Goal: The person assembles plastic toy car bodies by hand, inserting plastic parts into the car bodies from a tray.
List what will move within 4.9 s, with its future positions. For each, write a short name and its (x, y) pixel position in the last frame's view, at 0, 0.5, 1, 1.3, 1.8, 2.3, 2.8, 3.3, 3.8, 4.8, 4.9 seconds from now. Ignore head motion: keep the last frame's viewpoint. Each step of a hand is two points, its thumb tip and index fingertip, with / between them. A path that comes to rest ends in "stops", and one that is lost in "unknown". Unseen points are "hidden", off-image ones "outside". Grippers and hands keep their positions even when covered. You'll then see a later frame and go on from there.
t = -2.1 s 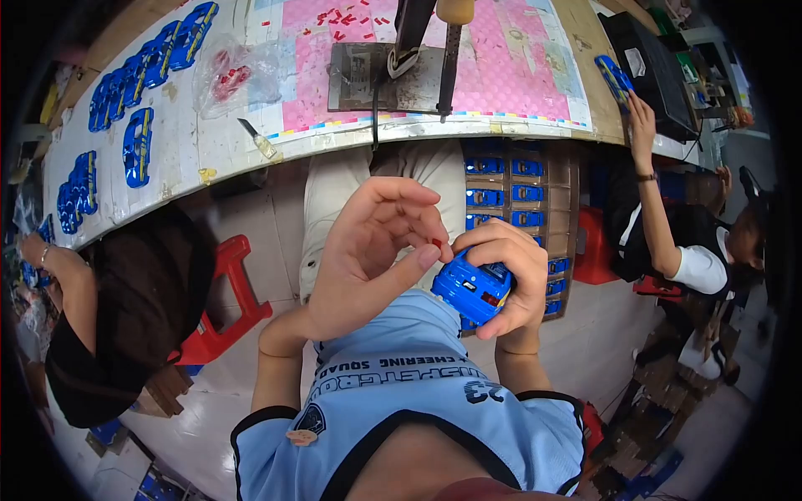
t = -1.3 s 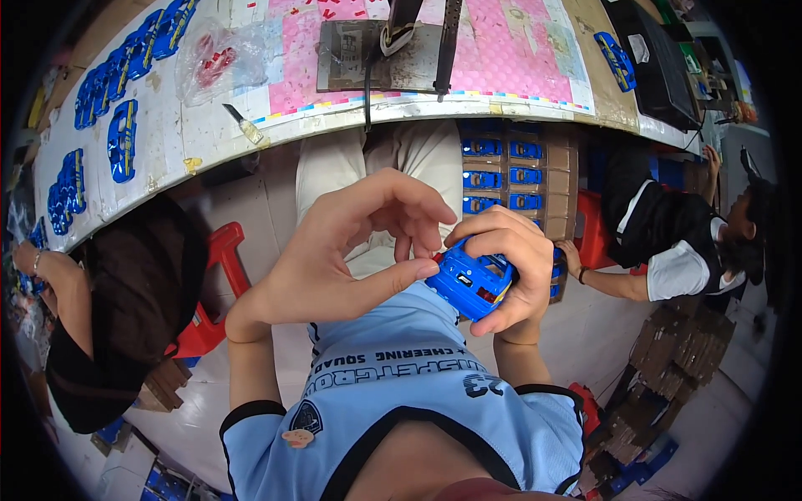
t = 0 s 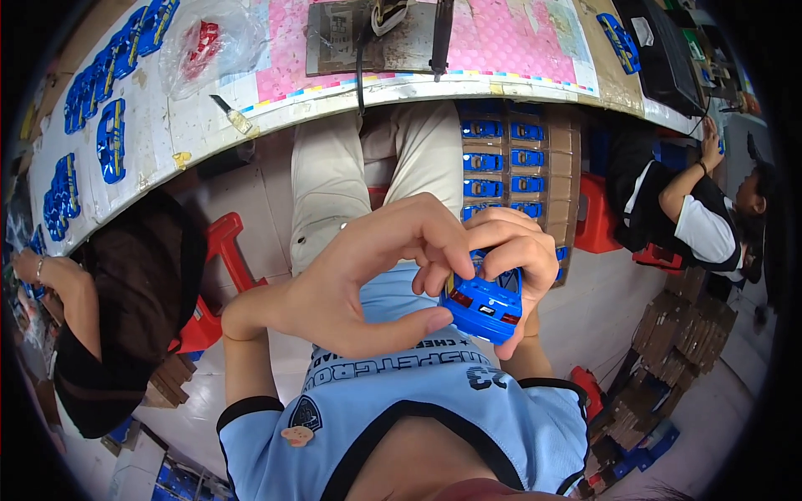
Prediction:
blue toy car body: (484, 301) (487, 305) (483, 326) (483, 327) (489, 298) (485, 295) (490, 300) (494, 296) (492, 293) (476, 305) (478, 306)
small red plastic taillight: (461, 298) (461, 301) (461, 318) (461, 329) (468, 296) (463, 287) (468, 297) (470, 298) (469, 286) (463, 295) (463, 296)
left hand: (438, 325)/(465, 279) (438, 310)/(457, 304) (448, 331)/(459, 332) (452, 340)/(473, 307) (451, 315)/(476, 279) (451, 304)/(475, 270) (453, 321)/(472, 281) (448, 319)/(464, 319) (446, 299)/(461, 297) (439, 306)/(458, 306) (436, 304)/(455, 306)
right hand: (478, 364)/(482, 270) (476, 367)/(486, 280) (474, 383)/(481, 300) (478, 382)/(483, 295) (484, 362)/(486, 274) (484, 361)/(484, 264) (494, 359)/(485, 270) (493, 362)/(486, 273) (468, 357)/(493, 269) (448, 341)/(489, 280) (452, 365)/(490, 284)

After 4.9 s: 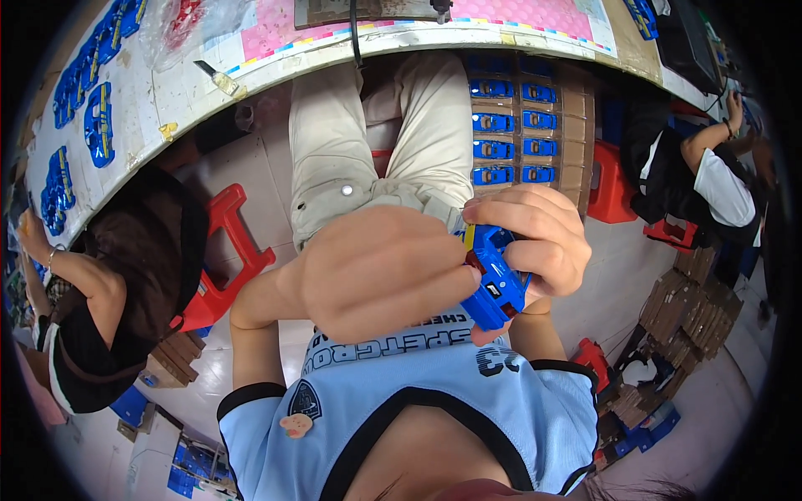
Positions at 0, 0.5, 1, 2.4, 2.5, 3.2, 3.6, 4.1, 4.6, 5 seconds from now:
blue toy car body: (493, 274) (501, 274) (459, 213) (511, 52) (510, 53) (512, 54) (515, 51) (516, 51) (435, 121) (488, 172)
small red plastic taillight: (475, 263) hidden hidden hidden hidden hidden hidden hidden hidden (475, 187)
left hand: (443, 272)/(466, 275) (445, 278)/(480, 266) (435, 185)/(433, 148) (385, 18)/(439, 24) (385, 18)/(438, 25) (384, 21)/(436, 27) (393, 16)/(444, 24) (399, 20)/(444, 25) (406, 118)/(384, 86) (465, 213)/(467, 151)
right hand: (462, 343)/(506, 249) (479, 346)/(511, 243) (486, 133)/(420, 161) (478, 87)/(540, 25) (478, 87)/(541, 26) (482, 87)/(544, 30) (477, 87)/(543, 32) (481, 87)/(545, 34) (532, 154)/(461, 107) (495, 137)/(452, 149)

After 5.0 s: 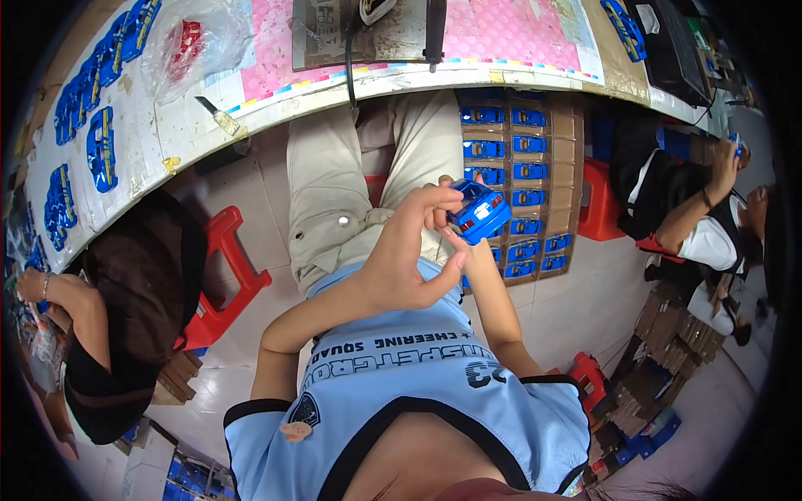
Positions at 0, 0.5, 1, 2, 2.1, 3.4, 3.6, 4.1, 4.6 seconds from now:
blue toy car body: (477, 210) (452, 233) (200, 218) (115, 115) (108, 121) (91, 159) (91, 159) hidden hidden
blue toy car body: hidden (626, 35) (626, 35) (615, 32) (616, 33) (542, 165) (557, 168) (576, 158) (541, 161)
small red plastic taillight: hidden hidden hidden hidden hidden hidden hidden (193, 33) (170, 60)
left hand: (455, 252)/(457, 197) (440, 259)/(427, 232) (216, 237)/(184, 252) (131, 116)/(110, 114) (123, 123)/(104, 119) (192, 37)/(187, 34) (194, 36)/(189, 35) (192, 32)/(183, 35) (162, 65)/(159, 58)
right hand: (485, 173)/(444, 186) (469, 192)/(419, 202) (535, 145)/(513, 133) (607, 37)/(632, 49) (607, 37)/(631, 49) (562, 171)/(543, 153) (574, 176)/(557, 156) (581, 174)/(575, 144) (550, 171)/(536, 152)

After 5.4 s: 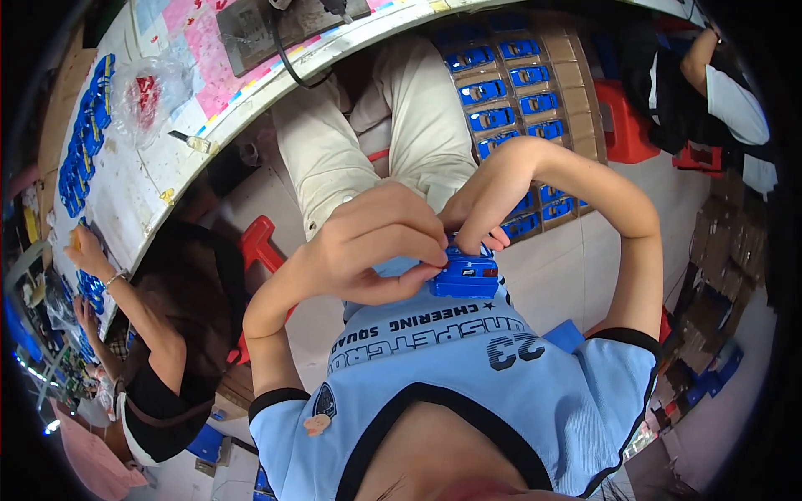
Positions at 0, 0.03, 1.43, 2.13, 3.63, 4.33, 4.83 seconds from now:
blue toy car body: (465, 271) (465, 272) (432, 199) (426, 36) (451, 38) stops
left hand: (432, 261)/(441, 253) (431, 263)/(441, 255) (391, 190)/(368, 165) (340, 56)/(339, 52) (294, 44)/(348, 22) (291, 49)/(348, 28) (291, 53)/(345, 31)
right hand: (461, 258)/(467, 256) (461, 260)/(467, 258) (434, 130)/(412, 204) (427, 61)/(449, 4) (428, 69)/outside (433, 72)/outside (422, 71)/outside

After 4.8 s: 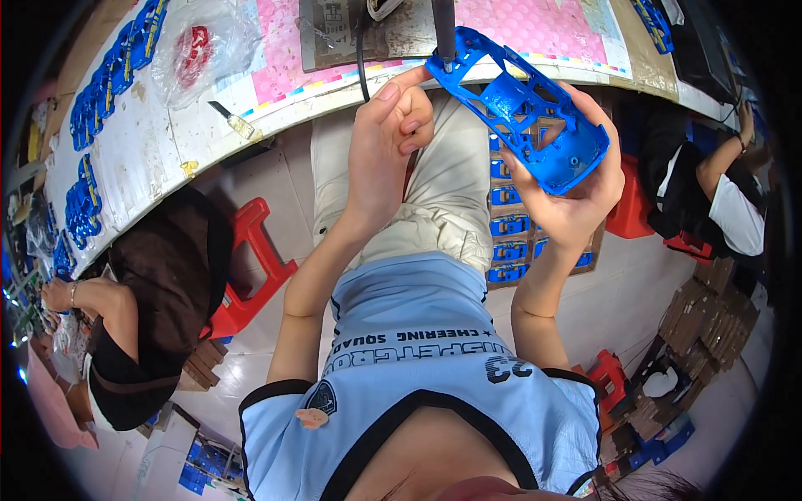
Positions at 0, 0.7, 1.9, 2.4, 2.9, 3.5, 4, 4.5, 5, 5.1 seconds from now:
blue toy car body: (520, 109) (444, 189) (110, 175) stops
blue toy car body: hidden (714, 86) (640, 27) (636, 29) (653, 82) (585, 272) (527, 320) (519, 324) (514, 307) (503, 276)
small red plastic taillight: hidden hidden hidden hidden (171, 48) (264, 109) (504, 299) (499, 308) hidden hidden
left hand: (388, 80)/(436, 71) (437, 196)/(439, 163) (180, 75)/(179, 64) (196, 45)/(192, 39) (180, 44)/(172, 40) (329, 155)/(324, 135) (468, 296)/(488, 300) (459, 329)/(490, 311) (470, 300)/(499, 279) (467, 268)/(484, 239)
right hand: (505, 151)/(569, 90) (455, 217)/(486, 181) (640, 60)/(661, 60) (643, 58)/(661, 51) (686, 95)/(675, 76) (662, 303)/(580, 231) (514, 395)/(509, 281) (495, 379)/(507, 287) (506, 361)/(514, 267) (533, 255)/(490, 214)

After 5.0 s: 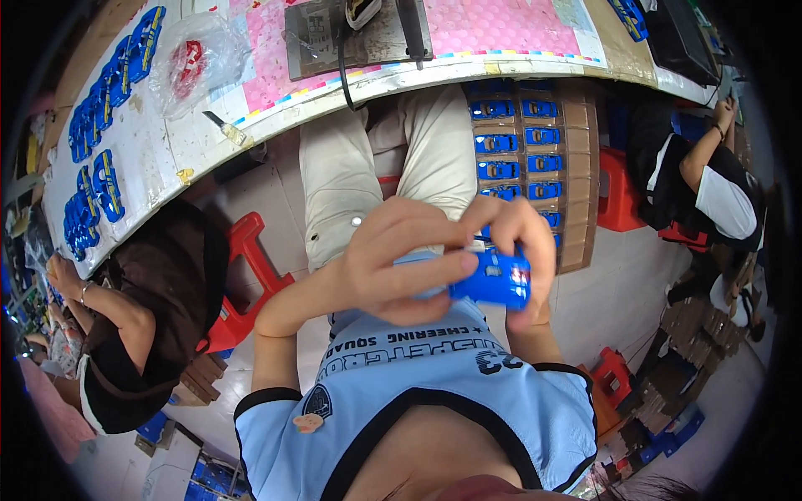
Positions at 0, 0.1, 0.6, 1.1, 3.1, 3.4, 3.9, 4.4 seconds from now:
blue toy car body: (491, 277) (474, 243) (431, 128) (481, 88) (491, 94) (491, 95) (482, 120) (388, 215)
left hand: (455, 285)/(477, 255) (452, 256)/(462, 221) (392, 115)/(368, 112) (384, 90)/(399, 73) (377, 87)/(418, 68) (379, 86)/(420, 67) (406, 148)/(417, 127) (354, 209)/(336, 190)
right hand: (494, 341)/(496, 249) (511, 234)/(469, 202) (511, 162)/(464, 113) (481, 117)/(534, 65) (470, 129)/(531, 65) (471, 130)/(531, 66) (475, 138)/(519, 92) (395, 252)/(416, 205)

